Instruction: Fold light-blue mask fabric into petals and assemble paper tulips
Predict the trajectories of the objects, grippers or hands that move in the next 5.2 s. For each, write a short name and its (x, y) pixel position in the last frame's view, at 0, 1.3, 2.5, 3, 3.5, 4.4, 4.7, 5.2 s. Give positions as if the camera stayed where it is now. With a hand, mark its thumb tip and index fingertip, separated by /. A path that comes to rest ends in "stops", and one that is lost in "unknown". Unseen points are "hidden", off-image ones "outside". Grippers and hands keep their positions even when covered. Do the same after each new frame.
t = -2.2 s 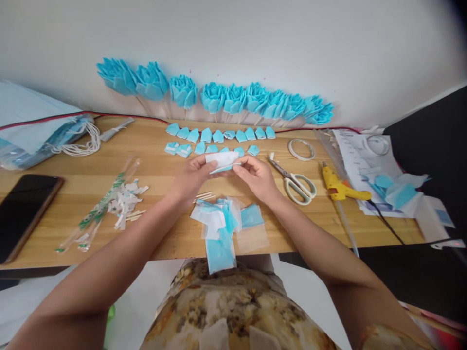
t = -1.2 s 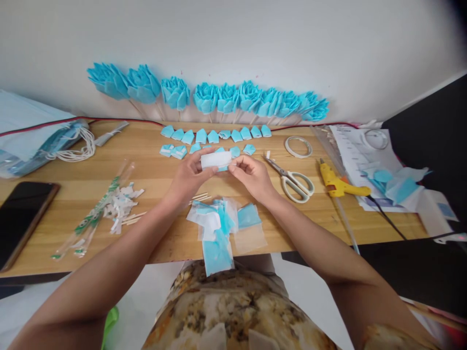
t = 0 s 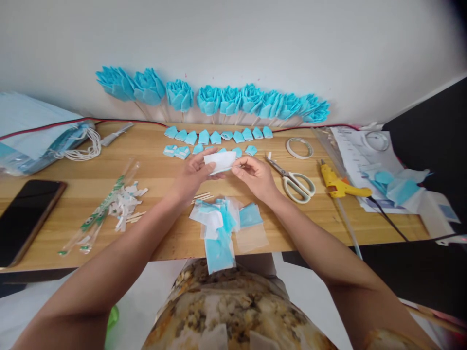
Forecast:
light-blue and white mask fabric piece: (220, 161) (230, 157) hidden hidden (282, 109) (229, 155) (233, 156) (224, 154)
left hand: (220, 162)/(220, 149) (223, 166)/(214, 140) unknown
right hand: (231, 169)/(233, 171) (233, 165)/(236, 141) unknown

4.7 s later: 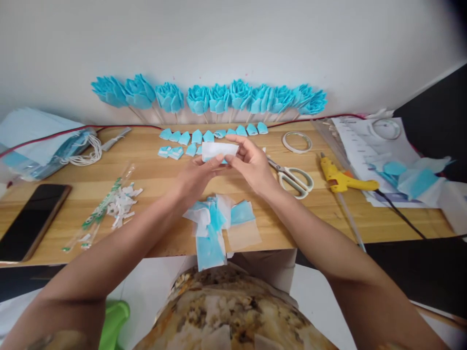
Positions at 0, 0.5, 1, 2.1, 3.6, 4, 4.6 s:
light-blue and white mask fabric piece: (220, 153) (211, 151) (205, 147) (214, 156) (216, 155) (219, 156) (222, 152)
left hand: (225, 154)/(229, 155) (213, 150)/(217, 151) (208, 146)/(210, 150) (220, 156)/(222, 162) (223, 164)/(221, 170) (223, 166)/(221, 173) (219, 157)/(217, 167)
right hand: (222, 156)/(223, 138) (233, 145)/(229, 137) (304, 144)/(296, 127) (225, 162)/(224, 164) (228, 157)/(221, 141) (223, 168)/(218, 145) (227, 160)/(222, 153)

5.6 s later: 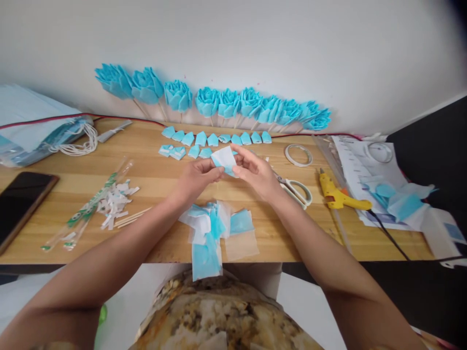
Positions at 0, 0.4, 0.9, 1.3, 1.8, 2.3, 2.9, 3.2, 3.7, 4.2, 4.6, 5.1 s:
light-blue and white mask fabric piece: (224, 159) (227, 162) (234, 175) (232, 178) (231, 180) (230, 172) (227, 166) (226, 164) (228, 162) (228, 163) (231, 166) (231, 166)
left hand: (225, 169)/(219, 177) (227, 166)/(223, 177) (232, 177)/(224, 188) (232, 176)/(225, 187) (233, 174)/(225, 186) (227, 164)/(222, 180) (226, 161)/(219, 178) (224, 161)/(219, 176) (225, 163)/(224, 177) (222, 162)/(223, 179) (228, 161)/(225, 179) (226, 163)/(224, 174)
right hand: (230, 170)/(226, 147) (229, 170)/(225, 150) (228, 172)/(228, 165) (233, 169)/(232, 170) (237, 169)/(231, 173) (241, 164)/(232, 151) (241, 160)/(241, 159) (227, 175)/(230, 173) (234, 170)/(235, 175) (238, 157)/(234, 162) (230, 167)/(239, 175) (230, 166)/(240, 174)

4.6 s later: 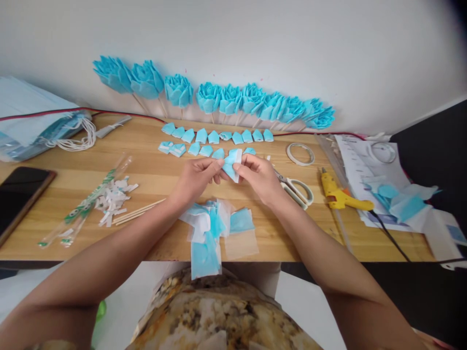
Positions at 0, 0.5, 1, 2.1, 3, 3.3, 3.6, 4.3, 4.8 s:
left hand: (229, 159)/(226, 177) (227, 161)/(225, 172) (226, 160)/(219, 173) (229, 163)/(224, 173) (234, 172)/(226, 177) (235, 170)/(223, 176) (231, 167)/(222, 175) stops
right hand: (230, 165)/(240, 174) (231, 163)/(241, 172) (237, 164)/(232, 153) (227, 166)/(233, 166) (229, 167)/(230, 165) (233, 166)/(227, 168) (236, 165)/(224, 166) (240, 159)/(232, 147) (233, 171)/(224, 157)

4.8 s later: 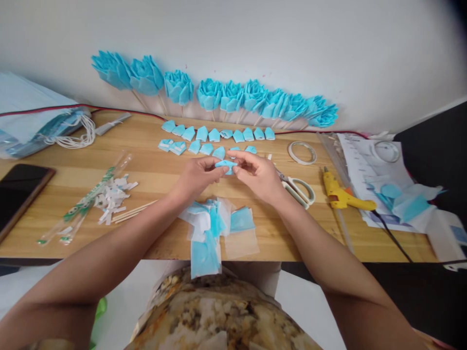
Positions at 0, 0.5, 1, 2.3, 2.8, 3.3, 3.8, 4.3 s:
light-blue and white mask fabric piece: (226, 167) (226, 168) (224, 162) (230, 166) (229, 164) (229, 165) (225, 160) (225, 156)
left hand: (230, 167)/(224, 174) (232, 168)/(225, 171) (231, 167)/(224, 170) (230, 173)/(219, 177) (230, 171)/(216, 176) (230, 173)/(217, 176) (230, 169)/(214, 174) (228, 166)/(214, 172)
right hand: (234, 169)/(225, 155) (232, 172)/(222, 156) (230, 170)/(222, 152) (240, 159)/(234, 142) (279, 167)/(274, 166) (279, 163)/(277, 166) (249, 168)/(244, 172) (238, 168)/(229, 172)

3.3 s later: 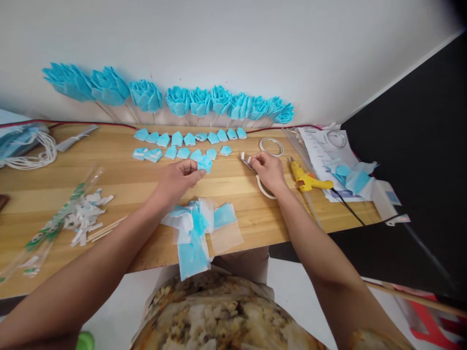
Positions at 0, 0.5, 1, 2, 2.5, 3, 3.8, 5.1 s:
light-blue and white mask fabric piece: (205, 165) (200, 161) (199, 157) (197, 157) (199, 156) (199, 156) (205, 161) (207, 166)
left hand: (207, 173)/(195, 177) (205, 169)/(192, 176) (203, 167)/(190, 174) (200, 166)/(190, 173) (201, 167)/(192, 175) (203, 164)/(193, 175) (208, 167)/(200, 171) (209, 169)/(196, 175)
right hand: (252, 159)/(251, 162) (222, 166)/(218, 170) (212, 167)/(204, 172) (207, 165)/(203, 173) (206, 163)/(200, 169) (217, 153)/(210, 139) (209, 168)/(200, 151) (257, 142)/(250, 134)

